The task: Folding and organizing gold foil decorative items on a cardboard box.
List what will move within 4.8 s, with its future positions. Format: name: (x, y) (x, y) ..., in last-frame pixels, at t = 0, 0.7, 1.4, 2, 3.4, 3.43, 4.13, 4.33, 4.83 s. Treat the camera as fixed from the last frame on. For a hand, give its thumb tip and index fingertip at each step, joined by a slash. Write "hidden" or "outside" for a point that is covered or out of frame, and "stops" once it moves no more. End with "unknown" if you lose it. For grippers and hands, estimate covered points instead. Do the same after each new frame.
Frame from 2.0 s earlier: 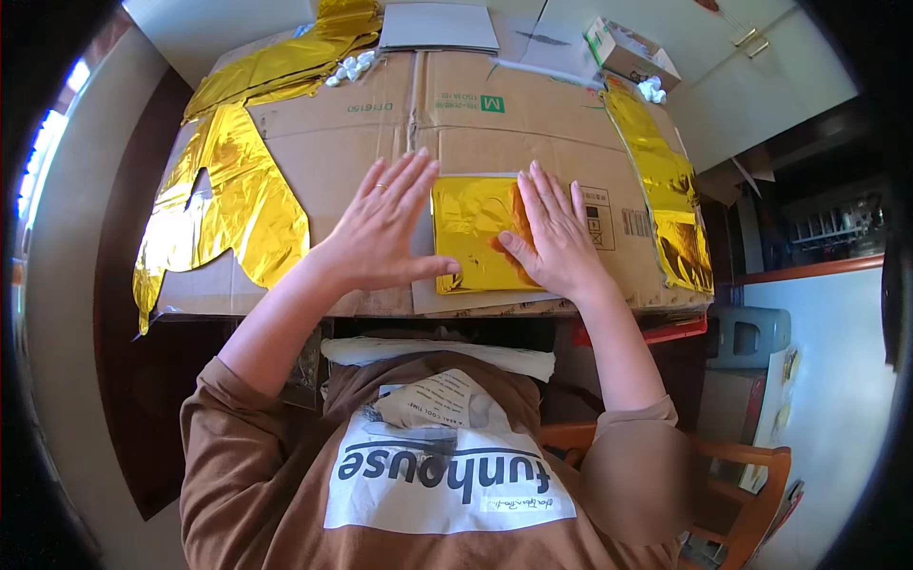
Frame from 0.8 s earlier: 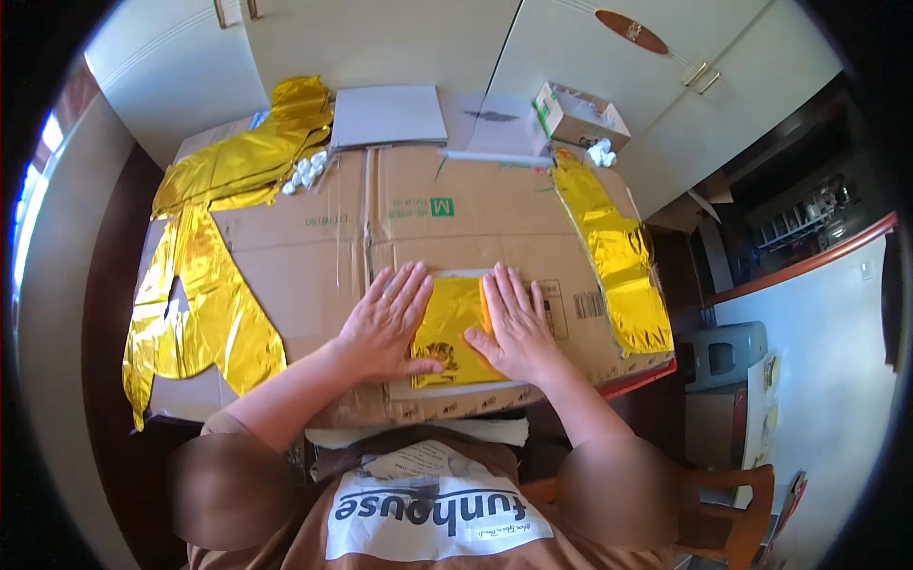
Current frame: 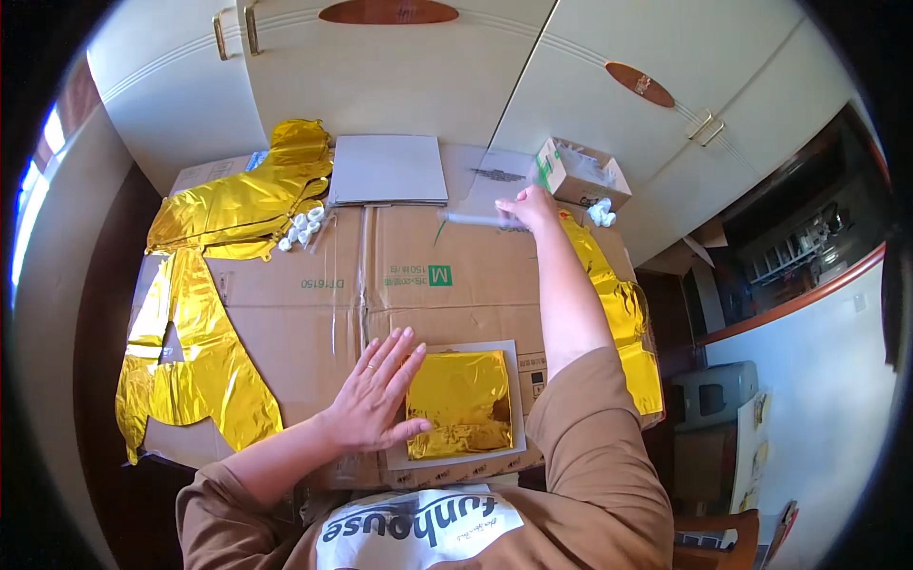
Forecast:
folded gold foil balloon: (459, 403) (459, 403) (462, 460) (486, 468) (454, 460) (453, 461) (425, 522) (425, 523) (421, 508)
white backing card: (456, 405) (456, 405) (456, 452) (481, 460) (446, 451) (446, 451) (418, 513) (419, 511) (415, 499)
clear plastic bag with warning text: (492, 190) (477, 232) (462, 307) (459, 337) (446, 401) (445, 408) (422, 505) (422, 509) (414, 504)
left hand: (431, 427)/(417, 348) (416, 264)/(429, 246) (415, 334)/(407, 326) (420, 359)/(411, 352) (387, 422)/(412, 400) (383, 429)/(413, 410) (353, 547)/(373, 529) (355, 554)/(369, 504) (354, 558)/(363, 512)
right hand: (504, 199)/(516, 205) (462, 252)/(477, 248) (503, 431)/(530, 398) (501, 499)/(498, 486) (468, 491)/(455, 480) (468, 493)/(455, 481) (483, 523)/(474, 500) (485, 526)/(468, 512) (480, 551)/(466, 522)

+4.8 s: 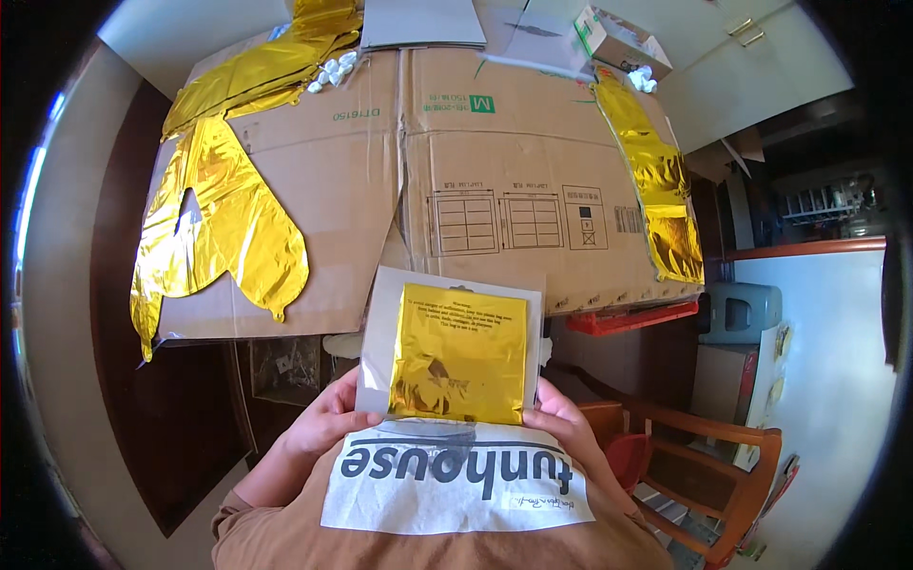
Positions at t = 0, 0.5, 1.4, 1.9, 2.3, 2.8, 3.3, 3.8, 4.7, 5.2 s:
folded gold foil balloon: (459, 353) (472, 279) (477, 275) (487, 248) (486, 239) (490, 232) (480, 237) (480, 242) (480, 247) (470, 236)
white backing card: (452, 348) (463, 289) (471, 285) (482, 257) (481, 249) (485, 246) (480, 243) (483, 244) (481, 248) (482, 239)
clear plastic bag with warning text: (452, 348) (461, 289) (469, 286) (478, 256) (477, 247) (482, 241) (477, 239) (477, 241) (475, 247) (461, 238)
left hand: (382, 417)/(394, 362) (409, 361)/(416, 328) (417, 363)/(396, 309) (428, 331)/(410, 283) (443, 320)/(447, 283) (446, 309)/(444, 303) (447, 313)/(445, 308) (447, 316)/(447, 309) (484, 321)/(480, 235) (487, 326)/(502, 264)
right hand: (523, 409)/(508, 376) (523, 376)/(519, 321) (529, 355)/(531, 328) (544, 318)/(560, 295) (542, 311)/(565, 293) (469, 335)/(480, 297) (461, 343)/(466, 303) (524, 345)/(530, 323) (492, 281)/(523, 217) (461, 129)/(466, 113)

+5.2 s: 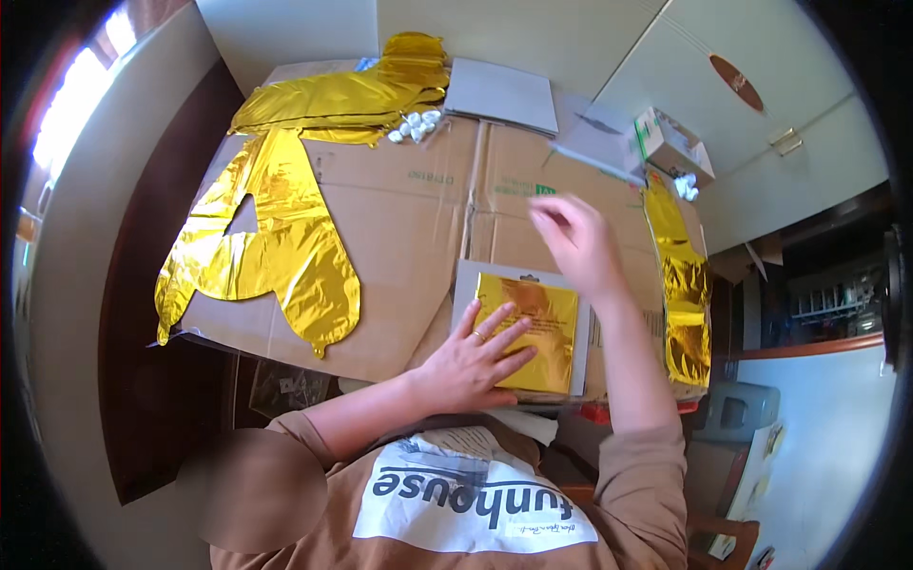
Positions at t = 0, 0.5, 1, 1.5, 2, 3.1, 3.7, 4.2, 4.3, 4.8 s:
folded gold foil balloon: (528, 331) (528, 331) (528, 331) (528, 331) (528, 331) (527, 320) (543, 331) (428, 349) (340, 364) (410, 412)
white backing card: (522, 328) (522, 328) (522, 328) (522, 328) (522, 328) (527, 317) (543, 329) (428, 349) (343, 364) (391, 379)
clear plastic bag with warning text: (522, 329) (522, 329) (522, 329) (522, 326) (521, 321) (526, 318) (542, 331) (429, 350) (345, 368) (399, 393)
thin translucent straw: hidden hidden (596, 352) (572, 370) (572, 353) (575, 353) (589, 365) hidden hidden hidden
thin adhesive liner strip: hidden hidden hidden hidden hidden hidden (552, 424) (325, 365) hidden hidden
left hand: (510, 402)/(537, 351) (510, 392)/(530, 346) (499, 394)/(504, 384) (503, 385)/(511, 380) (507, 383)/(518, 373) (531, 389)/(555, 391) (546, 412)/(571, 402) (326, 382)/(328, 384) (303, 373)/(303, 366) (381, 361)/(414, 357)
right hand: (532, 222)/(537, 206) (444, 136)/(462, 136) (599, 365)/(603, 362) (573, 397)/(580, 391) (570, 380)/(577, 360) (581, 400)/(588, 399) (560, 452)/(573, 449) (563, 404)/(575, 386) (551, 408)/(563, 383) (444, 365)/(460, 331)

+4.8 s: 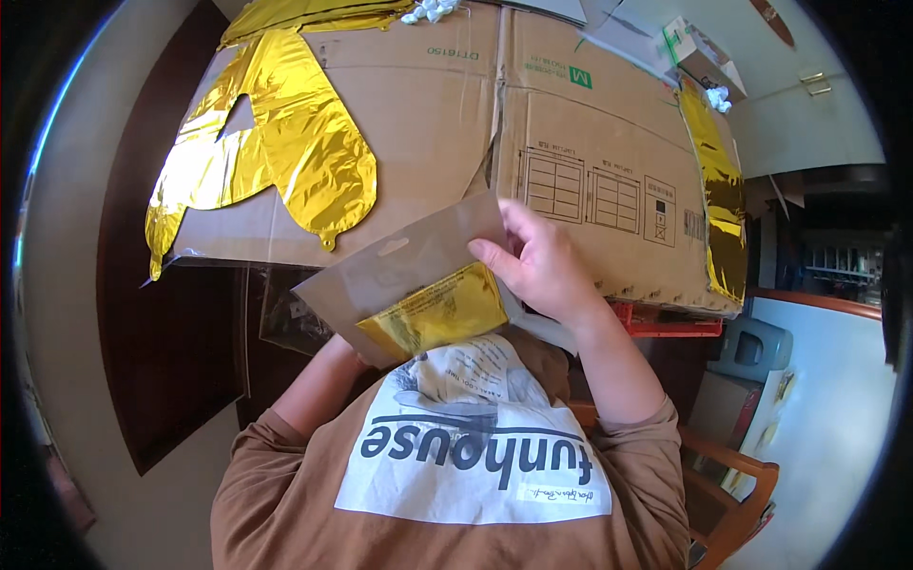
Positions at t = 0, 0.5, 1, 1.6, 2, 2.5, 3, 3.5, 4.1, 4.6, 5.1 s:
folded gold foil balloon: (435, 313) (444, 336) (553, 217) (556, 185) (563, 229) (574, 236) (577, 235) (581, 234) (583, 230) (577, 238) (572, 240)
white backing card: (411, 276) (437, 303) (558, 177) (554, 147) (563, 191) (573, 202) (576, 201) (577, 204) (574, 210) (567, 216) (562, 212)
clear plastic bag with warning text: (421, 292) (440, 317) (553, 199) (553, 168) (561, 210) (571, 219) (574, 218) (576, 219) (573, 220) (566, 228) (562, 225)
left hand: (398, 258)/(435, 254) (422, 287)/(458, 295) (287, 295)/(294, 295) (258, 315)/(247, 306) (275, 306)/(268, 304) (411, 325)/(403, 311) (506, 261)/(518, 237) (507, 262)/(529, 221) (514, 270)/(529, 290) (520, 291)/(528, 301) (515, 290)/(518, 297)
right hand: (475, 251)/(491, 213) (495, 321)/(488, 312) (605, 188)/(600, 170) (597, 245)/(619, 184) (580, 308)/(590, 267) (600, 293)/(602, 275) (560, 293)/(560, 272) (551, 293)/(560, 271) (561, 287)/(565, 280) (549, 293)/(560, 291) (574, 301)/(576, 281)

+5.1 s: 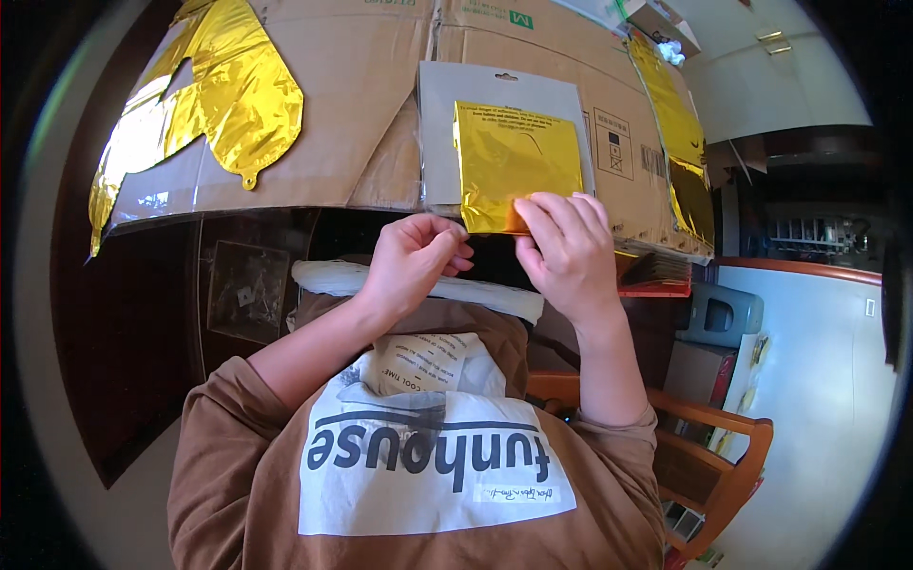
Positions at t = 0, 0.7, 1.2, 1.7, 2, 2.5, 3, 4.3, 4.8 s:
folded gold foil balloon: (519, 168) (506, 158) (507, 160) (506, 161) (503, 161) (503, 153) (495, 145) (484, 136) (490, 138)
white backing card: (505, 138) (498, 134) (496, 136) (495, 136) (494, 135) (497, 137) (494, 137) (486, 131) (494, 128)
clear plastic bag with warning text: (506, 152) (501, 150) (499, 152) (498, 150) (498, 150) (501, 149) (499, 147) (499, 137) (504, 117)
left hand: (459, 228)/(463, 237) (491, 221)/(503, 229) (507, 232)/(517, 241) (503, 236)/(516, 243) (521, 235)/(532, 239) (521, 238)/(527, 247) (523, 242)/(531, 255) (448, 188)/(458, 167) (448, 188)/(463, 166)
right hand: (527, 234)/(526, 208) (530, 227)/(538, 222) (531, 228)/(533, 217) (536, 231)/(535, 208) (549, 240)/(547, 216) (558, 229)/(557, 203) (543, 228)/(540, 193) (551, 203)/(556, 178) (555, 200)/(559, 177)

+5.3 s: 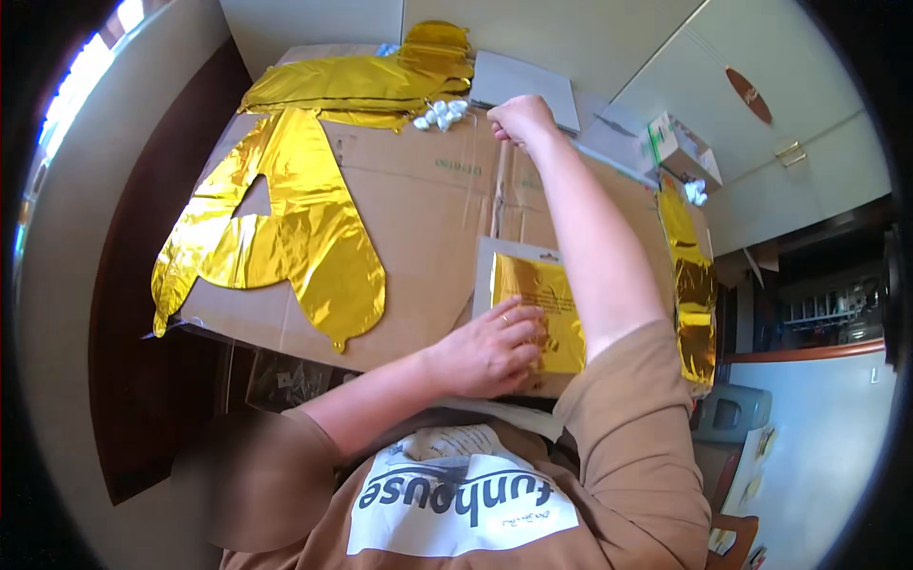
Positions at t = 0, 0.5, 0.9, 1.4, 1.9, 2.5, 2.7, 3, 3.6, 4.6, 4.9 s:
folded gold foil balloon: (535, 308) (535, 308) (535, 308) (535, 308) (535, 308) (533, 301) (532, 296) (528, 307) (530, 330) (537, 312) (533, 329)
white backing card: (529, 301) (529, 301) (529, 301) (529, 301) (529, 301) (545, 307) (546, 304) (542, 313) (540, 333) (546, 315) (541, 328)
clear plastic bag with warning text: (531, 306) (531, 306) (531, 306) (562, 331) (561, 333) (566, 330) (566, 326) (566, 336) (555, 351) (562, 330) (556, 340)
thin translucent straw: hidden (463, 118) (571, 188) (568, 393) (586, 356) (584, 343) (587, 344) (585, 348) (587, 364) hidden hidden
left hand: (524, 373)/(531, 352) (524, 378)/(539, 349) (516, 372)/(522, 356) (514, 359)/(525, 356) (515, 364)/(526, 357) (531, 373)/(545, 364) (548, 375)/(565, 368) (512, 397)/(544, 373) (465, 386)/(472, 376) (519, 409)/(558, 355) (500, 387)/(534, 330)
right hand: (486, 116)/(489, 122) (458, 110)/(479, 107) (581, 214)/(584, 218) (586, 409)/(594, 409) (583, 380)/(600, 352) (585, 384)/(596, 368) (583, 398)/(597, 377) (576, 392)/(585, 373) (569, 402)/(578, 391) (562, 348)/(604, 310) (544, 346)/(584, 303)

